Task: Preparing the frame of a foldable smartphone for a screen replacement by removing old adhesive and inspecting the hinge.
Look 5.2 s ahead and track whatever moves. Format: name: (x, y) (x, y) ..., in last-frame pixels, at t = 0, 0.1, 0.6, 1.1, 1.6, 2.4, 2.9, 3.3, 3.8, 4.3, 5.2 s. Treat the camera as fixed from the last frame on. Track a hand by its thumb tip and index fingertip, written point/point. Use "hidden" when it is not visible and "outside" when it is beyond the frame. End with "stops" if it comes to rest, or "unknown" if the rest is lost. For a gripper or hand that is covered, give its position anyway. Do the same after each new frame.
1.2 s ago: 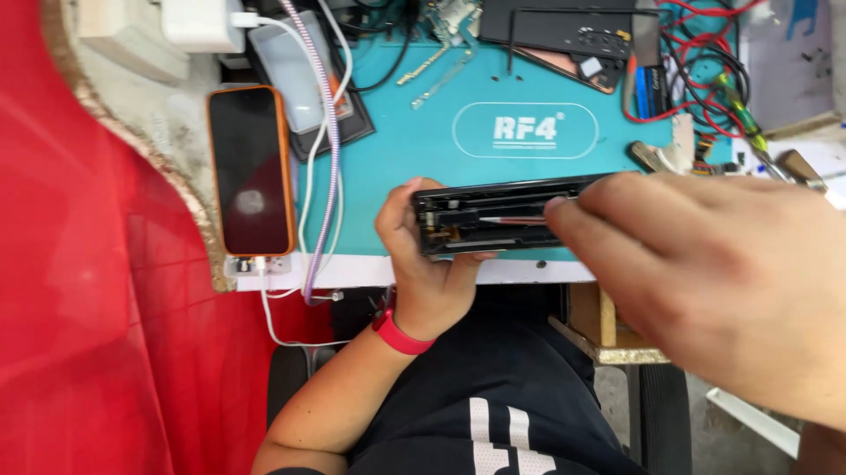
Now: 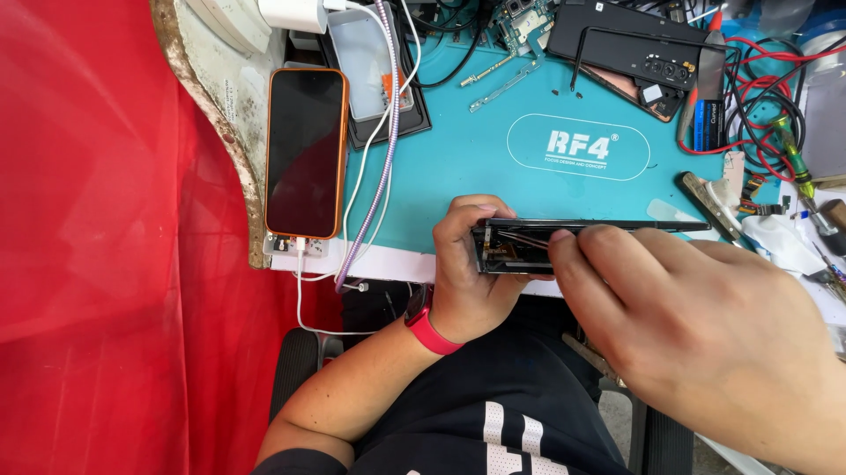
black smartphone frame with screen: (562, 247) (561, 247) (552, 246) (583, 253) (589, 252) (553, 252) (553, 252) (580, 250) (584, 251) (578, 255) (586, 252)
silver metal tweezers: (538, 243) (547, 246) (524, 242) (806, 220) (785, 259) (528, 247) (529, 247) (656, 259) (793, 273) (733, 282) (805, 279)
left hand: (542, 256)/(487, 213) (548, 260)/(487, 213) (538, 253)/(489, 216) (544, 266)/(488, 220) (552, 268)/(489, 219) (541, 262)/(494, 224) (539, 259)/(494, 224) (548, 266)/(492, 221) (553, 272)/(487, 231) (557, 273)/(490, 232) (527, 252)/(495, 237)
right hand: (583, 282)/(569, 237) (595, 286)/(577, 242) (566, 269)/(555, 243) (773, 260)/(789, 201) (762, 264)/(746, 223) (567, 290)/(567, 256) (569, 290)/(566, 256) unknown

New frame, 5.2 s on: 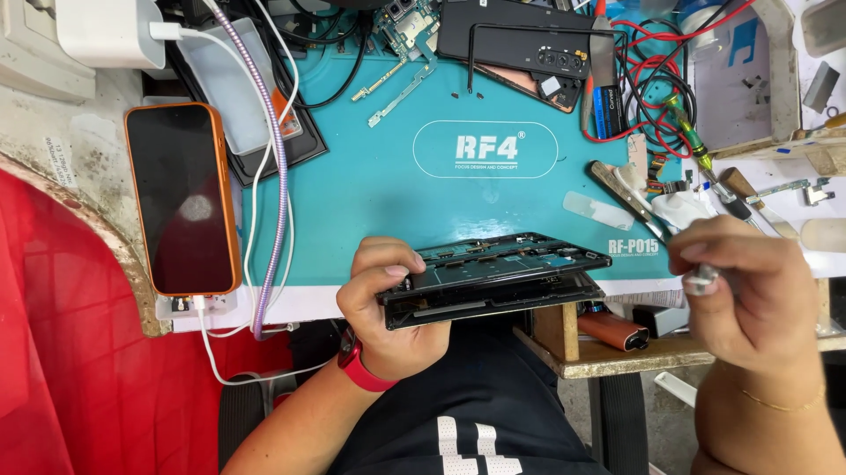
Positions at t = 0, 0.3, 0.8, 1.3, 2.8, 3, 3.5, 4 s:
black smartphone frame with screen: (494, 278) (495, 277) (493, 276) (491, 274) (491, 235) (488, 233) (488, 231) (490, 253)
silver metal tweezers: (701, 278) (642, 272) (618, 261) (666, 269) (677, 178) stops
left hand: (438, 284)/(396, 280) (436, 284)/(395, 281) (441, 284)/(395, 279) (437, 281)/(393, 280) (415, 254)/(399, 234) (414, 245)/(397, 229) (413, 233)/(396, 225) (464, 260)/(399, 252)
right hand: (698, 278)/(691, 256) (669, 266)/(655, 257) (638, 258)/(630, 248) (697, 274)/(686, 249) (575, 234)/(569, 223) (576, 224)/(569, 213) (575, 220)/(565, 214) (601, 266)/(557, 234)

